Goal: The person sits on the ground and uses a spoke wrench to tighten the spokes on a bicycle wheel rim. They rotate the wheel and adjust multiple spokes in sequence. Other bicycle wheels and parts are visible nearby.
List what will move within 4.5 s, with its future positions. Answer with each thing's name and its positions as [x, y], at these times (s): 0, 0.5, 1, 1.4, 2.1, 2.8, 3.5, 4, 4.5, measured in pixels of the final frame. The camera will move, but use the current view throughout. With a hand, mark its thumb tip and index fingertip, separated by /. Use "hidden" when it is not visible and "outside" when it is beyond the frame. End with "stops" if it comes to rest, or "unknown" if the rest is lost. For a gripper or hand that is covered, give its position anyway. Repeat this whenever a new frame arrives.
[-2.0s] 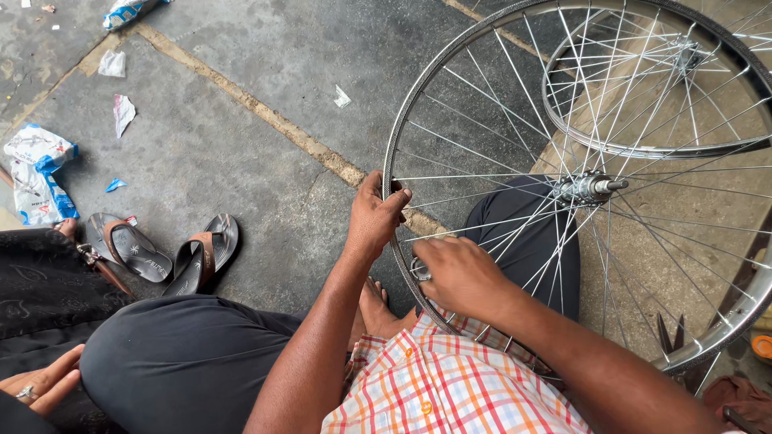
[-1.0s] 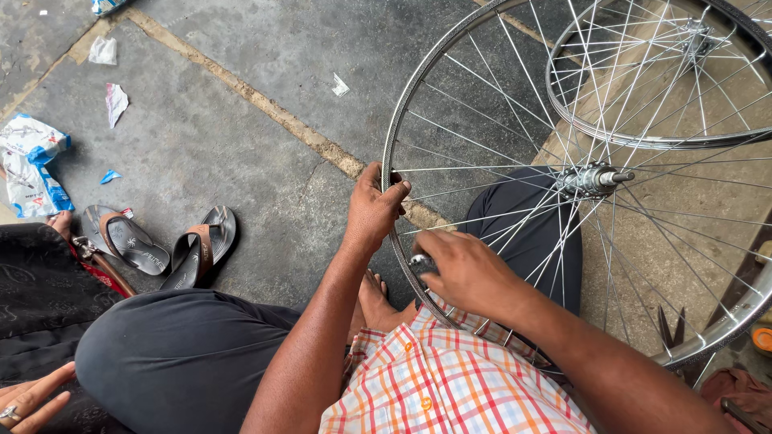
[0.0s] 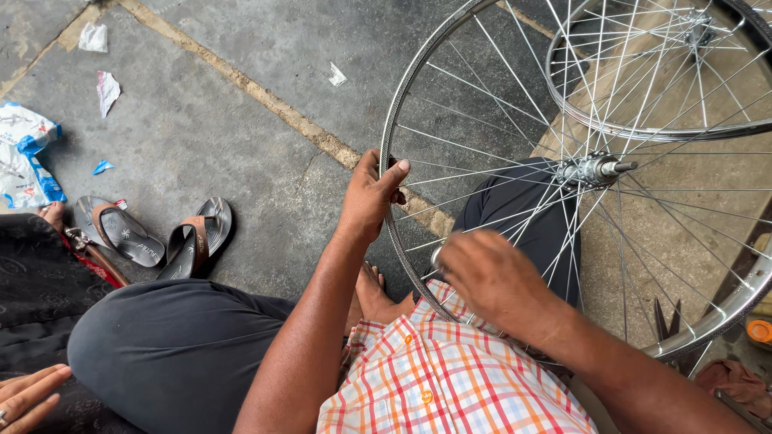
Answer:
round metal spoke wrench: [438, 258] [415, 251] [418, 253] [420, 254] [421, 251] [422, 253] [422, 256] [429, 275] [433, 245]
right hand: [446, 274]/[444, 254] [412, 244]/[419, 239] [425, 256]/[421, 236] [426, 269]/[417, 230] [425, 275]/[428, 248] [433, 254]/[425, 228] [427, 273]/[425, 242] [436, 289]/[432, 275] [439, 251]/[430, 236]

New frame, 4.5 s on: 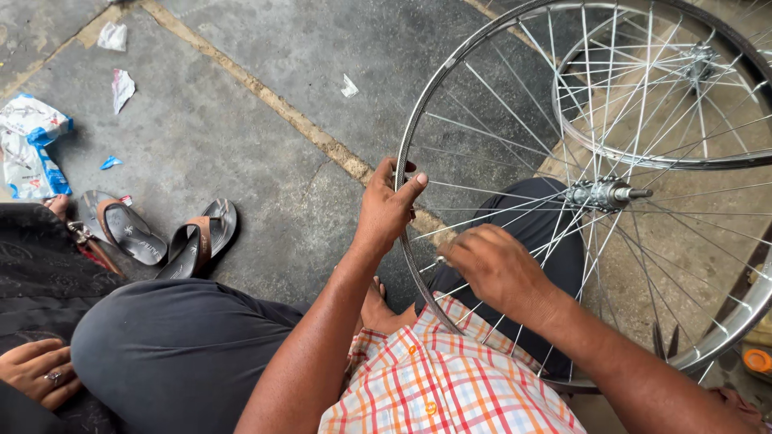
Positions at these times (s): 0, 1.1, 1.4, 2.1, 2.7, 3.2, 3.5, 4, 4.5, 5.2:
round metal spoke wrench: [443, 256] [430, 271] [431, 263] [428, 267] [429, 267] [436, 266] [432, 252] [425, 254] stops
right hand: [448, 262]/[439, 247] [437, 276]/[428, 247] [436, 284]/[435, 257] [436, 276]/[426, 253] [434, 285]/[427, 254] [441, 278]/[440, 263] [436, 254]/[432, 239] [435, 259]/[424, 229] [434, 258]/[425, 235] [430, 276]/[431, 248]

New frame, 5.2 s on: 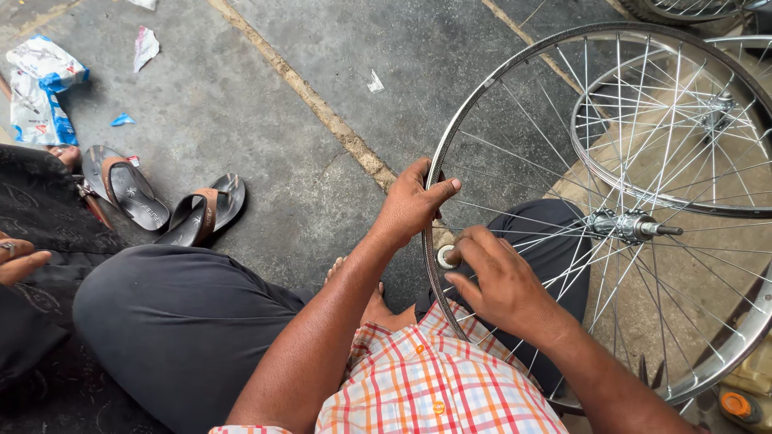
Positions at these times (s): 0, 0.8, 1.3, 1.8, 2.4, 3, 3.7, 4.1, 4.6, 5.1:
chrome spoked bicycle wheel: [618, 225] [618, 229] [620, 228] [617, 223] [626, 225] [626, 225] [621, 217] [633, 233] [658, 264] [690, 299]
round metal spoke wrench: [448, 256] [447, 260] [448, 259] [456, 283] [444, 264] [448, 265] [450, 257] [455, 269] [465, 274] [478, 295]
left hand: [459, 183]/[443, 184] [461, 185]/[443, 186] [460, 185]/[444, 185] [453, 174]/[441, 182] [456, 184]/[444, 183] [456, 186]/[442, 187] [454, 183]/[441, 181] [428, 212]/[426, 217] [384, 291]/[358, 276] [385, 296]/[361, 276]
right hand: [449, 281]/[457, 253] [452, 270]/[449, 244] [456, 264]/[454, 248] [462, 302]/[460, 287] [448, 260]/[456, 258] [449, 283]/[455, 256] [453, 278]/[455, 242] [456, 283]/[457, 256] [462, 284]/[469, 266] [469, 304]/[479, 285]

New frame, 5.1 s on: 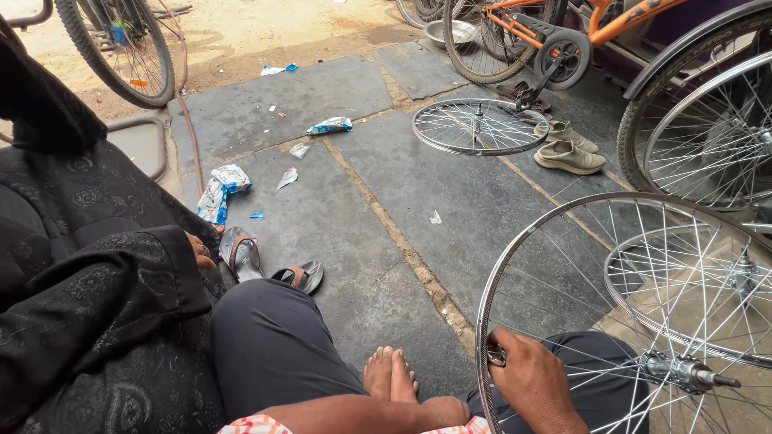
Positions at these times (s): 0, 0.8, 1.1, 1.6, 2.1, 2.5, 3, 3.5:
chrome spoked bicycle wheel: [673, 371] [678, 380] [668, 372] [657, 359] [652, 351] [646, 339] [622, 322] [639, 338]
round metal spoke wrench: [496, 354] [487, 369] [487, 364] [483, 358] [482, 349] [481, 342] [482, 352] [477, 343]
left hand: [417, 372]/[400, 347] [416, 376]/[403, 358] [413, 377]/[399, 359] [413, 374]/[400, 351] [411, 368]/[401, 347] [470, 398]/[463, 392] [434, 337]/[403, 324] [449, 258]/[449, 256]
right hand: [487, 360]/[497, 347] [479, 369]/[490, 356] [480, 366]/[489, 354] [476, 364]/[486, 349] [475, 353]/[482, 335] [477, 347]/[480, 325] [476, 353]/[474, 331] [471, 354]/[473, 324]

